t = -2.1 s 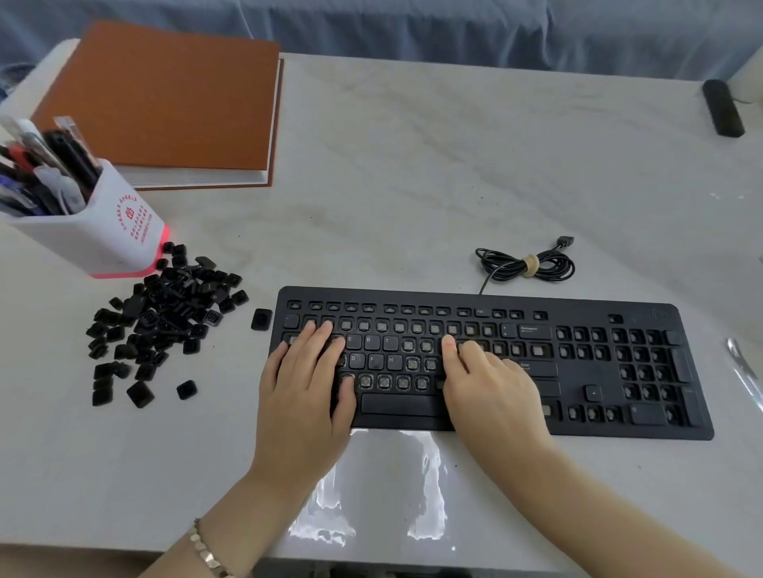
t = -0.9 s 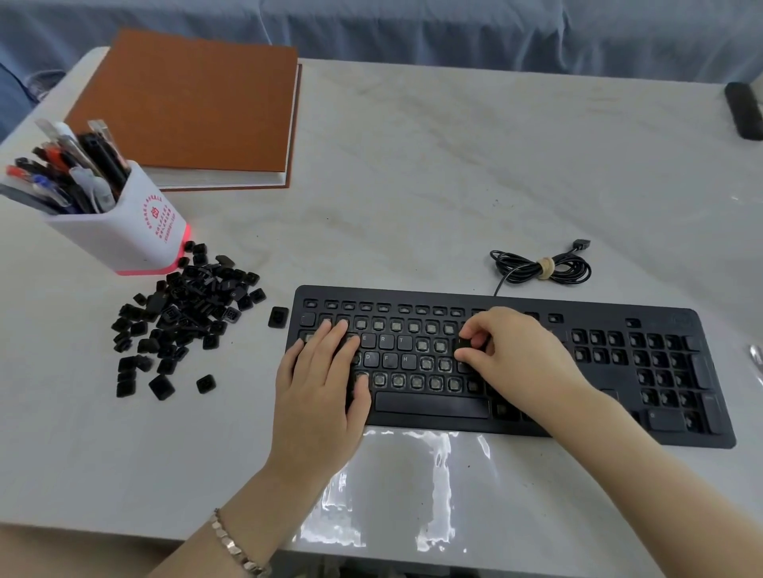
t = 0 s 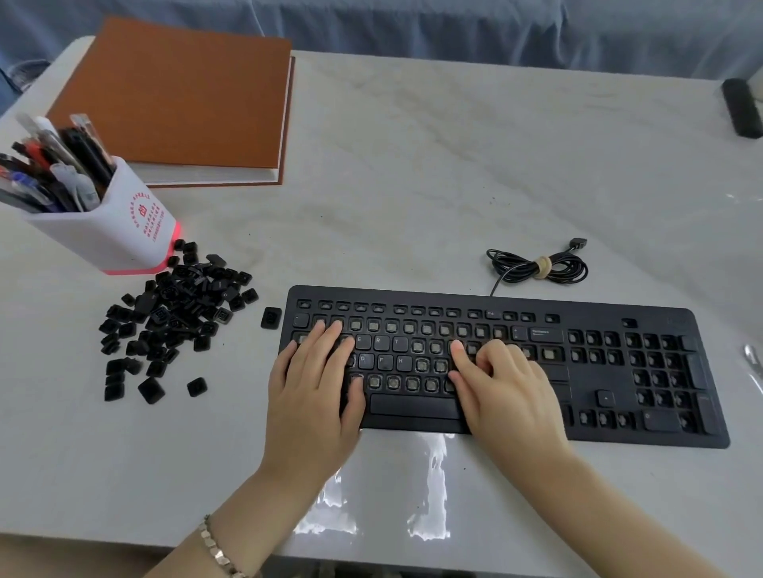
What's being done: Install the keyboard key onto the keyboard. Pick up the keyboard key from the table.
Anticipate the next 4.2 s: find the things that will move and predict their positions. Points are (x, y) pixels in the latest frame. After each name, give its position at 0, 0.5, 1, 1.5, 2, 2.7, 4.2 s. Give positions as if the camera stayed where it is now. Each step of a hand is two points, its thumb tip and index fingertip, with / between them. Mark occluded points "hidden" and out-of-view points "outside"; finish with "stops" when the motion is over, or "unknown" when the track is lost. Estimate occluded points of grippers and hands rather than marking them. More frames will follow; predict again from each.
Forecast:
small black keycap: (197, 386) (193, 386) (189, 387) (240, 375) (330, 380) (369, 394) (394, 324)
wide black keycap with icon: (271, 318) (271, 318) (283, 335) (299, 358) (410, 369) (443, 417) hidden
left hand: (352, 371)/(348, 342) (272, 380)/(273, 353) (203, 386)/(211, 371) (249, 374)/(257, 354) (353, 392)/(348, 352) (383, 413)/(392, 373) (361, 373)/(373, 345)
right hand: (454, 367)/(454, 354) (363, 345)/(353, 331) (279, 328)/(259, 318) (318, 355)/(293, 339) (424, 370)/(399, 346) (432, 389)/(414, 394) (389, 320)/(383, 302)

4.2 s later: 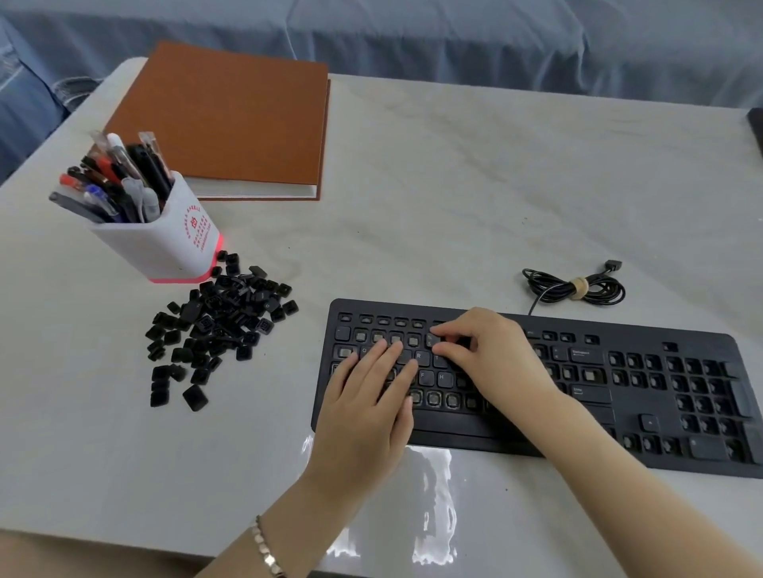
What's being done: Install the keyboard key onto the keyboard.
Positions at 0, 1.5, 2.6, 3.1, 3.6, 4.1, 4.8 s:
wide black keycap with icon: hidden hidden (512, 365) (591, 408) (600, 436) (576, 437) (588, 437)
right hand: (429, 335)/(422, 318) (425, 372)/(439, 348) (494, 377)/(491, 329) (568, 411)/(566, 385) (587, 451)/(587, 428) (573, 449)/(568, 426) (584, 446)/(573, 431)

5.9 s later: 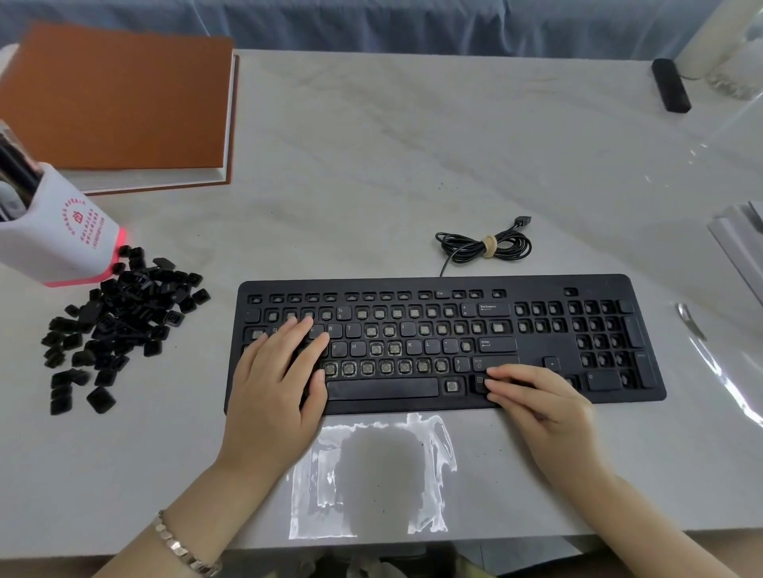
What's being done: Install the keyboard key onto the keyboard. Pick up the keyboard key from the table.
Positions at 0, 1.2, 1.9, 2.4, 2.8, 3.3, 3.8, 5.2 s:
wide black keycap: (101, 400) (101, 400) (101, 400) (101, 400) (101, 400) (98, 402) (59, 370) (284, 363)
left hand: (315, 362)/(321, 334) (315, 363)/(320, 335) (316, 362)/(320, 335) (318, 364)/(322, 336) (272, 365)/(282, 335) (125, 397)/(125, 381) (69, 374)/(65, 354) (286, 378)/(278, 352)
right hand: (494, 391)/(481, 377) (487, 397)/(478, 386) (503, 387)/(482, 374) (485, 396)/(478, 385) (342, 334)/(348, 347) (143, 344)/(132, 327) (222, 397)/(189, 372) (289, 371)/(282, 351)

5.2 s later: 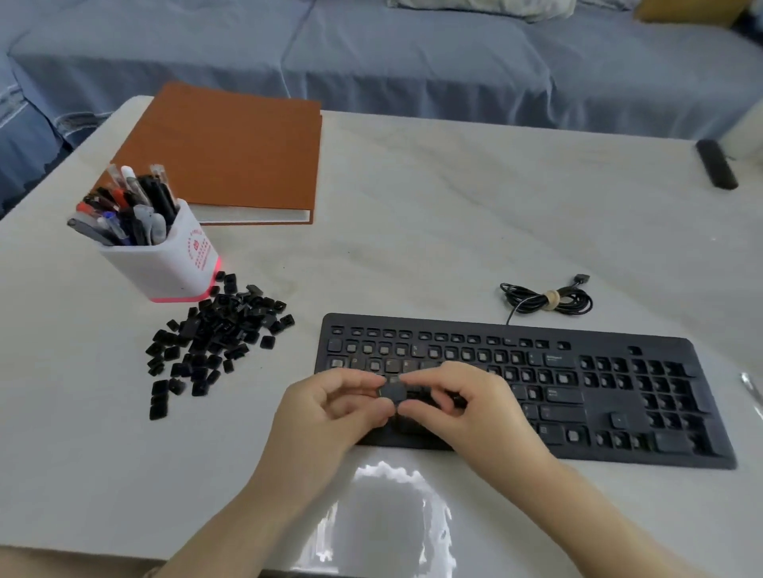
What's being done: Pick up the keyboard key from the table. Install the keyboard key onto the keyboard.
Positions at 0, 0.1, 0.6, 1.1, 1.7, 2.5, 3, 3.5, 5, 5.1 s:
wide black keycap: (393, 392) (434, 400) (587, 377) (580, 378) (576, 378) (572, 378) hidden hidden (570, 379) (570, 379)
small black keycap: hidden hidden hidden hidden hidden hidden hidden (518, 367) (598, 375) (622, 369)
left hand: (387, 407)/(382, 382) (428, 414)/(427, 390) (505, 394)/(516, 379) (557, 416)/(551, 379) (557, 415)/(552, 375) (552, 416)/(545, 386) (440, 380)/(427, 348) (407, 375)/(392, 345) stops
right hand: (389, 401)/(387, 382) (430, 413)/(428, 388) (581, 387)/(579, 370) (578, 379)/(570, 360) (581, 397)/(579, 376) (579, 391)/(572, 375) (563, 377)/(560, 356) (505, 366)/(501, 345) (585, 384)/(581, 368) (616, 376)/(610, 357)

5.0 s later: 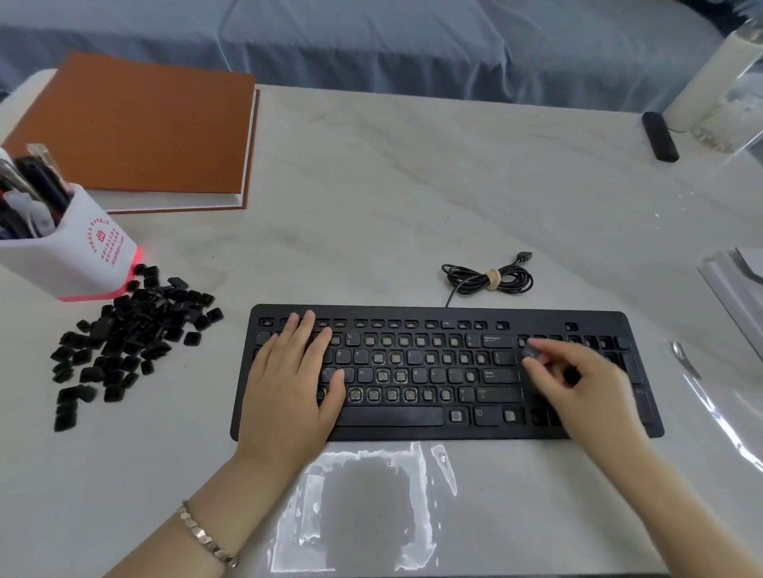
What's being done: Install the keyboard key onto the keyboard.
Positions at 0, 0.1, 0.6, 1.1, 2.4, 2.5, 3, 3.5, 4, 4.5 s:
small black keycap: (531, 353) (556, 345) (562, 357) stops
small black keycap: hidden hidden hidden hidden (489, 349) (493, 346) (488, 348) (488, 366) (375, 339) (287, 334)
left hand: (336, 365)/(324, 334) (336, 364)/(323, 336) (376, 357)/(361, 323) (376, 356)/(363, 321) (376, 358)/(363, 324) (377, 358)/(365, 324) (377, 358)/(366, 322) (377, 360)/(368, 325) (286, 370)/(269, 324) (256, 366)/(262, 319)
right hand: (518, 363)/(514, 347) (550, 352)/(544, 333) (563, 362)/(550, 339) (564, 366)/(557, 346) (491, 333)/(472, 327) (499, 332)/(467, 330) (511, 353)/(474, 320) (469, 371)/(469, 343) (368, 344)/(362, 319) (278, 334)/(275, 318)

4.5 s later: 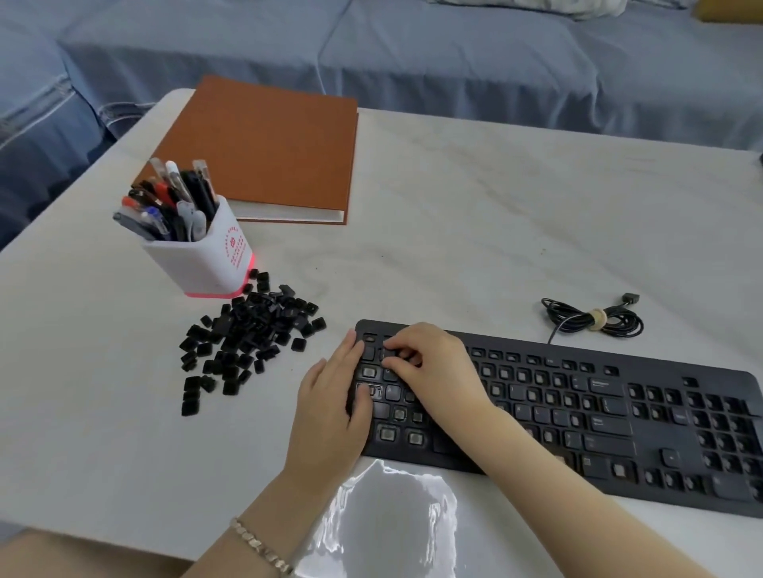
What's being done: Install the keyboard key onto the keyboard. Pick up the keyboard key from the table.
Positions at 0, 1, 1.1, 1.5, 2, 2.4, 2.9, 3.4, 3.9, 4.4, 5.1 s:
left hand: (363, 381)/(366, 335) (360, 381)/(366, 340) (358, 381)/(364, 341) (360, 381)/(364, 342) (359, 383)/(364, 341) (365, 383)/(373, 347) (367, 384)/(374, 348) (377, 384)/(381, 346) (387, 391)/(376, 353) (390, 382)/(382, 378) (301, 370)/(297, 359)
right hand: (381, 352)/(378, 336) (387, 361)/(382, 353) (387, 359)/(381, 352) (387, 359)/(381, 358) (383, 361)/(377, 358) (388, 356)/(381, 359) (399, 381)/(382, 359) (400, 370)/(382, 358) (483, 348)/(479, 334) stops

